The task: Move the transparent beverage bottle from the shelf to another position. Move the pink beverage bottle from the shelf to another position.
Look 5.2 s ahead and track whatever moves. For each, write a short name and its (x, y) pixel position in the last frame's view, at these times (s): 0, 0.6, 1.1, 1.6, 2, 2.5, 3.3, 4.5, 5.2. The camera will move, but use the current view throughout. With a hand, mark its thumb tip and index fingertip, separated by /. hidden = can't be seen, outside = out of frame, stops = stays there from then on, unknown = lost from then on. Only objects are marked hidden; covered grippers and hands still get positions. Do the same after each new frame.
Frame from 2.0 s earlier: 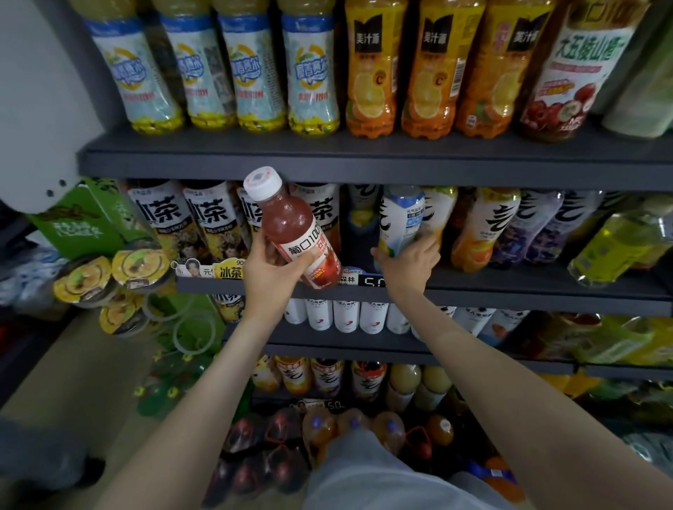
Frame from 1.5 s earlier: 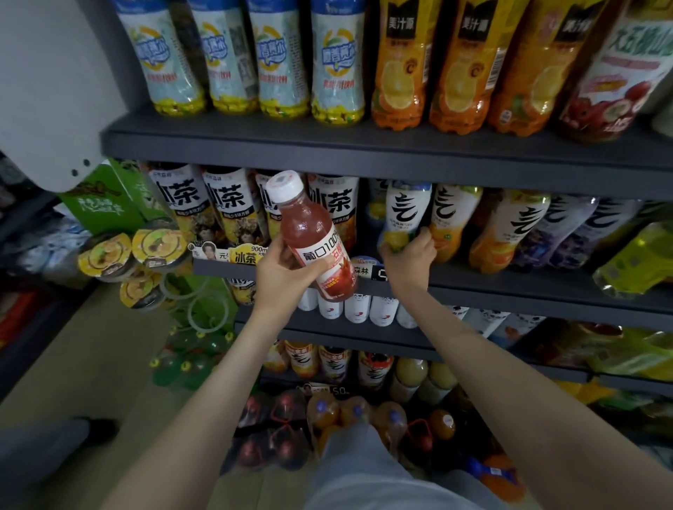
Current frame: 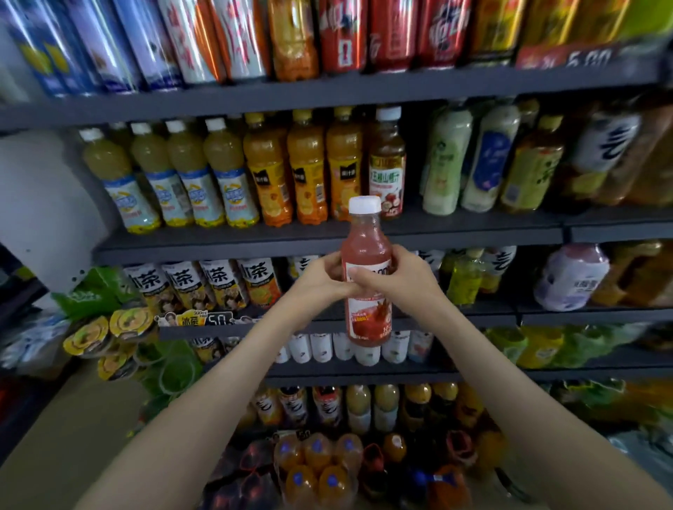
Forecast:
pink juice bottle with white cap: (367, 276) (491, 220) (602, 153) outside outside outside outside outside outside
left hand: (370, 291)/(370, 257) (396, 224)/(397, 213) (498, 162)/(511, 145) outside outside outside outside outside outside
right hand: (350, 268)/(365, 250) (474, 211)/(494, 206) (575, 153)/(592, 148) outside outside outside outside outside outside

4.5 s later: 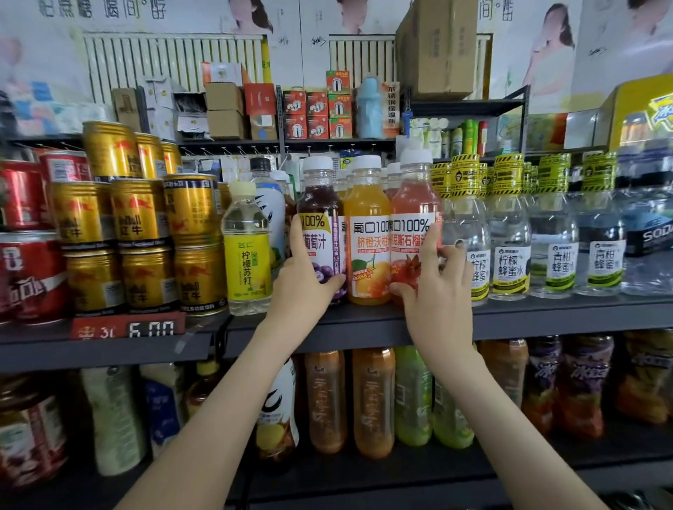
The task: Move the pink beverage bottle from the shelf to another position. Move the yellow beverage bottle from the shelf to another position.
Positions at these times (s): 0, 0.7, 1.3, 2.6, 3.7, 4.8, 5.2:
pink juice bottle with white cap: (414, 229) (411, 227) (411, 225) (385, 230) hidden hidden hidden
clear soda bottle with yellow label: (246, 251) (246, 251) (246, 251) (296, 232) outside outside outside
left hand: (342, 273)/(292, 212) (395, 211)/(356, 158) (383, 203)/(353, 146) (298, 284)/(249, 230) outside outside outside
right hand: (396, 288)/(437, 232) (392, 291)/(434, 222) (389, 295)/(429, 232) (255, 260)/(292, 234) outside outside outside

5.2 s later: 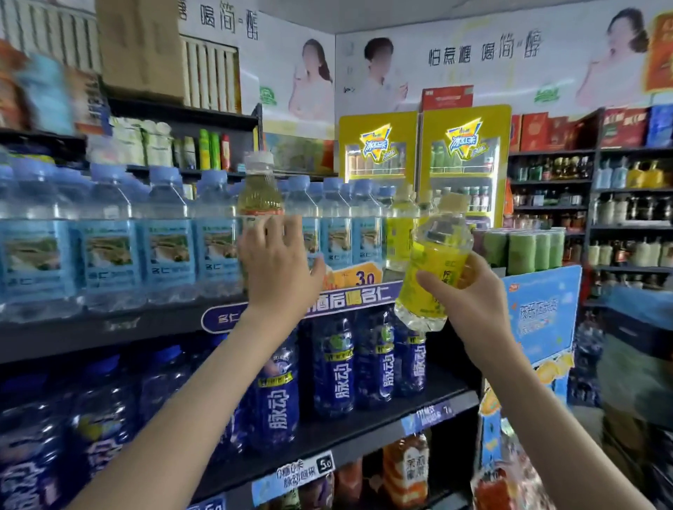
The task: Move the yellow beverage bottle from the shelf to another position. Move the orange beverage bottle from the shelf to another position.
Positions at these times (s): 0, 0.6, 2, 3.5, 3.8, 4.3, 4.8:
clear soda bottle with yellow label: (435, 265) (450, 229) hidden hidden hidden hidden hidden
left hand: (316, 259)/(293, 225) (426, 256)/(411, 210) (88, 503)/(56, 470) unknown
right hand: (417, 272)/(436, 253) (439, 233)/(449, 226) (167, 445)/(159, 415) unknown

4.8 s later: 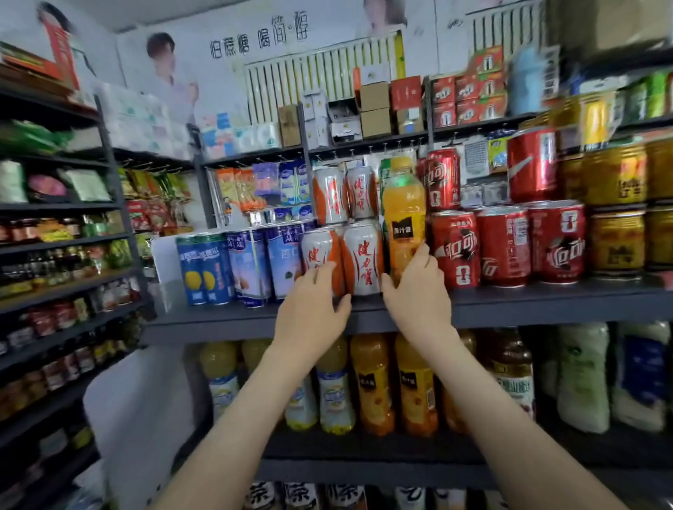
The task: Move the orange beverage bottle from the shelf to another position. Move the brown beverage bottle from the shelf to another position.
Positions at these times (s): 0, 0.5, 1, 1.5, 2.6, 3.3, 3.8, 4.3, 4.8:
orange drink bottle with yellow cap: (404, 221) (401, 215) (411, 268) (507, 439) (574, 390) (515, 377) stops
brown hawthorn juice bottle with white cap: (510, 373) (510, 373) (510, 373) (510, 373) (496, 401) (510, 407) outside outside outside
left hand: (348, 288)/(334, 253) (327, 303)/(321, 278) (422, 358)/(389, 295) (514, 504)/(484, 425) (535, 435)/(486, 398) (550, 445)/(493, 392) outside outside outside
right hand: (384, 269)/(429, 238) (387, 253)/(423, 242) (387, 313)/(405, 291) (479, 457)/(491, 432) (557, 410)/(573, 399) (547, 402)/(536, 386) outside outside outside

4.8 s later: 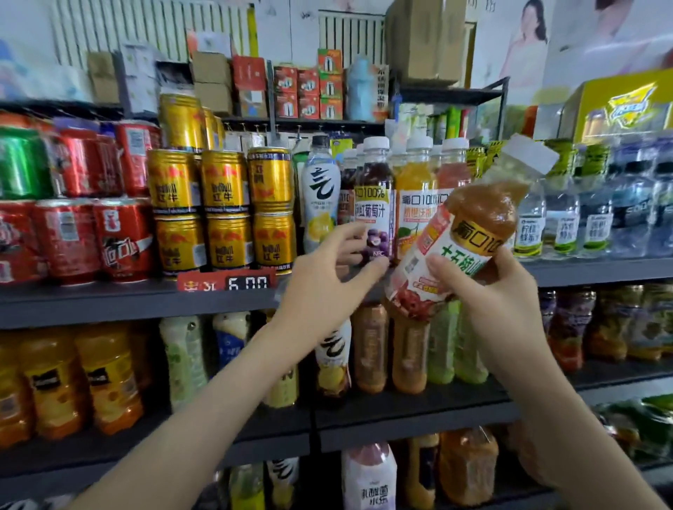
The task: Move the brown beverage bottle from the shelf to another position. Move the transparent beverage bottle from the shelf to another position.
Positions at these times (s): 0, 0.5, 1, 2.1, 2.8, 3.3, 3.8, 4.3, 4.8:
brown hawthorn juice bottle with white cap: (466, 233) (432, 200) (434, 206) (361, 204) (370, 204) (343, 204) stops
clear sparkling water bottle with white and blue label: (321, 200) (321, 192) (334, 188) (223, 167) (310, 161) (258, 138) (226, 161) (247, 217) (245, 327)
left hand: (387, 260)/(371, 223) (349, 234)/(312, 180) (342, 233)/(331, 169) (276, 216)/(180, 130) (321, 221)/(263, 135) (303, 196)/(222, 133) (280, 210)/(191, 143) (295, 268)/(223, 199) (273, 386)/(231, 298)
right hand: (428, 258)/(445, 241) (407, 218)/(426, 205) (409, 225)/(426, 215) (332, 207)/(350, 209) (339, 213)/(367, 209) (318, 210)/(343, 205) (319, 213)/(340, 202) (318, 227)/(353, 192) (230, 362)/(239, 342)

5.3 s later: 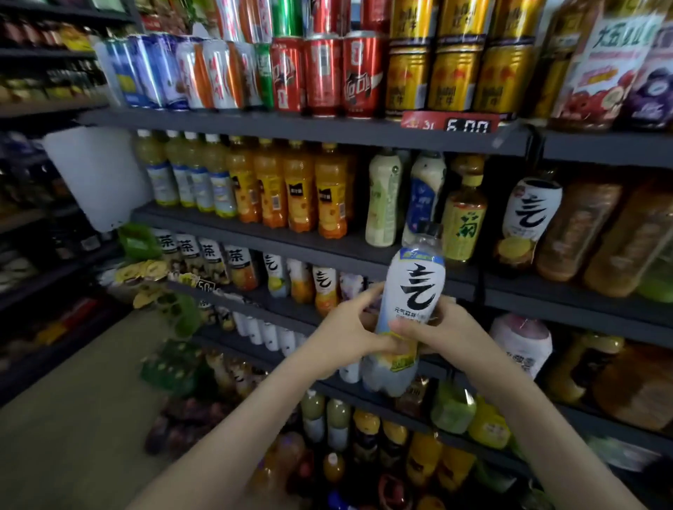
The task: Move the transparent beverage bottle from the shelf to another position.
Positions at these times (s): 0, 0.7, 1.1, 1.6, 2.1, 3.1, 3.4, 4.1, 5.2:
clear sparkling water bottle with white and blue label: (408, 310) (243, 305) (241, 295) (237, 271) (243, 263) (250, 264) (247, 264) (200, 238) hidden
left hand: (408, 347)/(404, 283) (223, 331)/(232, 306) (220, 309)/(227, 299) (245, 290)/(242, 281) (258, 281)/(249, 269) (264, 281)/(252, 271) (264, 287)/(249, 269) (298, 203)/(302, 190) (537, 76)/(547, 28)
right hand: (386, 323)/(394, 297) (237, 316)/(254, 305) (244, 304)/(263, 292) (238, 286)/(257, 274) (267, 277)/(288, 270) (275, 292)/(293, 279) (274, 289)/(292, 278) (304, 198)/(318, 180) (564, 75)/(621, 62)

